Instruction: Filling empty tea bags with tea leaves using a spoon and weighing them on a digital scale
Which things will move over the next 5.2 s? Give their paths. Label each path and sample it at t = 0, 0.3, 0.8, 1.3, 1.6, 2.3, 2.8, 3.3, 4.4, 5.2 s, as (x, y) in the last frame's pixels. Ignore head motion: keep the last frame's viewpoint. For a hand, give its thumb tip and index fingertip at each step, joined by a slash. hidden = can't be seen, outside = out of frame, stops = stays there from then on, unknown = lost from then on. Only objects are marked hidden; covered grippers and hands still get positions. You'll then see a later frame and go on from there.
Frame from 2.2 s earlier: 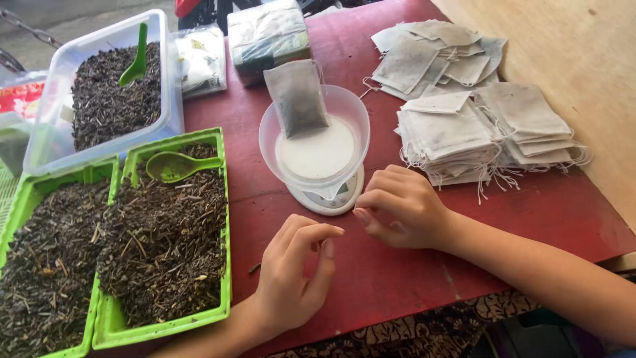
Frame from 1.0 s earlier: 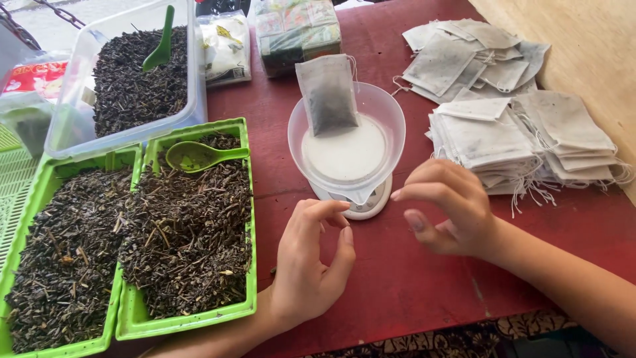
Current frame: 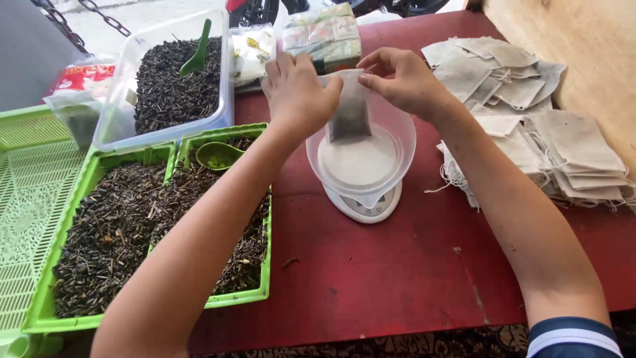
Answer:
filled white tea bag: (349, 107) (350, 100) (304, 110) (300, 151) (296, 159) (306, 159) (307, 154) (296, 197) (31, 127) (45, 123)
left hand: (335, 77)/(311, 67) (336, 88)/(323, 92) (286, 86)/(273, 96) (274, 137)/(267, 139) (286, 163)/(274, 144) (300, 197)/(292, 197) (287, 187)/(297, 181) (283, 204)/(272, 204) outside (14, 116)/(2, 109)
right hand: (360, 79)/(359, 70) (358, 66)/(357, 62) (325, 60)/(322, 49) (292, 185)/(291, 181) (318, 173)/(312, 184) (333, 170)/(323, 206) (325, 172)/(321, 177) (305, 182)/(306, 190) (31, 118)/(37, 110) (33, 103)/(27, 88)

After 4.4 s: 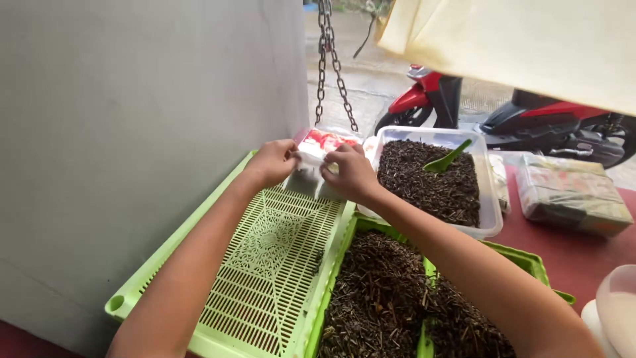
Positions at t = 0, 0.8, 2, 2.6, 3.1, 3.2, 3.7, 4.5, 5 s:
filled white tea bag: (306, 173) (306, 171) (349, 195) stops
left hand: (297, 161)/(299, 156) (296, 160)/(289, 152) outside outside outside outside outside outside outside
right hand: (322, 171)/(325, 166) (319, 158)/(324, 148) outside outside outside outside outside outside outside

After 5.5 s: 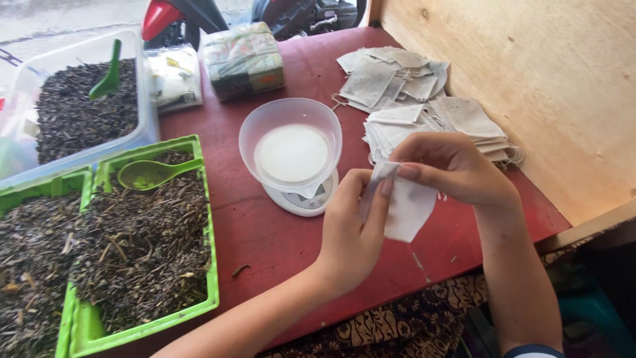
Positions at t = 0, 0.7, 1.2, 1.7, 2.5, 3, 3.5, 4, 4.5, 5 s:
empty white drawstring tea bag: (403, 202) (298, 183) (283, 174) (291, 163) (283, 162) (271, 160) (299, 171) (301, 177) stops
left hand: (385, 182)/(386, 188) (317, 186)/(300, 164) (298, 177)/(287, 164) (296, 178)/(297, 165) (287, 180)/(282, 182) (285, 184)/(277, 188) (336, 193)/(280, 151) (323, 197)/(281, 144) (322, 197)/(287, 146) (327, 197)/(295, 149)
right hand: (394, 169)/(384, 168) (300, 160)/(301, 150) (295, 168)/(290, 149) (297, 167)/(298, 154) (302, 163)/(302, 155) (317, 149)/(319, 144) (326, 158)/(324, 155) (310, 161)/(316, 158) (325, 163)/(301, 169) (305, 176)/(299, 171)

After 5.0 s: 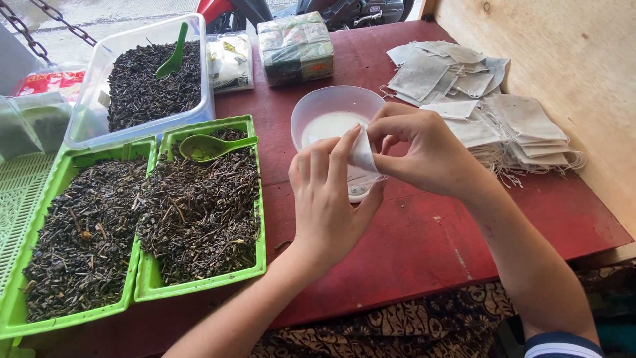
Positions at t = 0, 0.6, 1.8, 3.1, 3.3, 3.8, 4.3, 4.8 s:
empty white drawstring tea bag: (362, 154) (354, 139) (364, 155) (283, 174) (209, 180) (90, 143) (95, 156) (101, 154)
light green plastic spoon: (214, 147) (214, 147) (214, 147) (214, 147) (214, 147) (204, 147) (172, 157) (166, 197)
left hand: (380, 180)/(356, 130) (363, 162)/(368, 147) (337, 160)/(339, 154) (259, 160)/(264, 149) (190, 166)/(194, 155) (67, 132)/(66, 132) (64, 139)/(52, 134) (74, 140)/(67, 138)
right hand: (360, 158)/(355, 152) (372, 151)/(370, 148) (394, 135)/(384, 138) (320, 181)/(324, 188) (273, 173)/(277, 172) (241, 148)/(255, 140) (195, 155)/(194, 146) (218, 203)/(209, 196)

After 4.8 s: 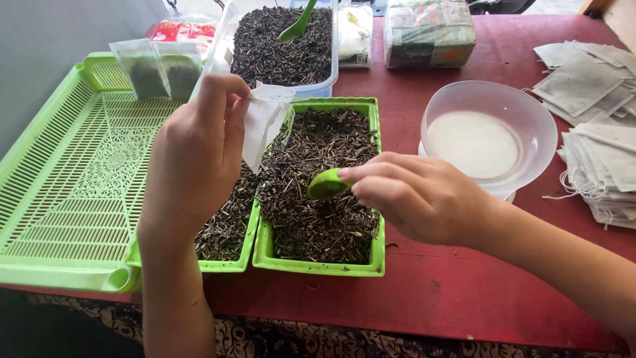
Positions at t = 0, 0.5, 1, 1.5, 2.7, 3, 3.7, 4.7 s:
empty white drawstring tea bag: (263, 121) (266, 124) (276, 131) (274, 131) (303, 117) (299, 111) (305, 136) (299, 116)
light green plastic spoon: (329, 183) (315, 149) (325, 147) (351, 161) stops
left hand: (244, 103)/(240, 100) (248, 108)/(243, 101) (255, 116)/(253, 109) (252, 112)/(251, 107) (284, 143)/(280, 137) (279, 133)/(275, 130) (283, 144)/(285, 137) (285, 154)/(276, 149)
right hand: (366, 197)/(361, 189) (330, 172)/(322, 169) (340, 159)/(347, 151) (326, 179)/(326, 137) (323, 150)/(333, 149) (330, 145)/(340, 145) (325, 162)/(309, 156) (322, 157)/(336, 143)

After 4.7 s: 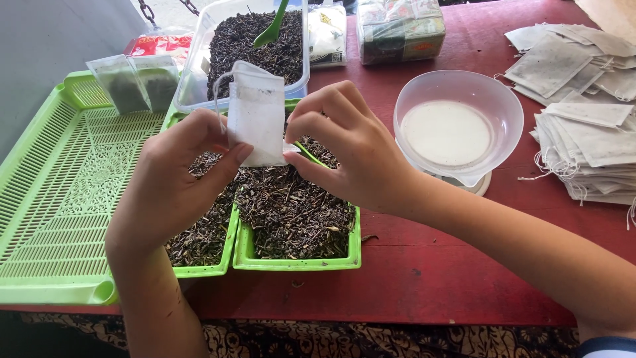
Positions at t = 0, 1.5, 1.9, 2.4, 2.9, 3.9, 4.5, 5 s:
empty white drawstring tea bag: (256, 117) (260, 172) (265, 153) (269, 150) (273, 142) (282, 140) (288, 150) (288, 128)
left hand: (248, 155)/(239, 151) (233, 160)/(234, 148) (248, 150)/(239, 135) (252, 150)/(245, 132) (249, 145)/(239, 141) (267, 149)/(257, 131) (265, 147)/(266, 139) (253, 133)/(247, 132)
right hand: (283, 155)/(295, 141) (292, 169)/(292, 174) (296, 149)/(309, 144) (295, 151)/(308, 142) (299, 141)/(312, 133) (308, 140)/(314, 142) (305, 144)/(270, 133) (311, 115)/(313, 117)

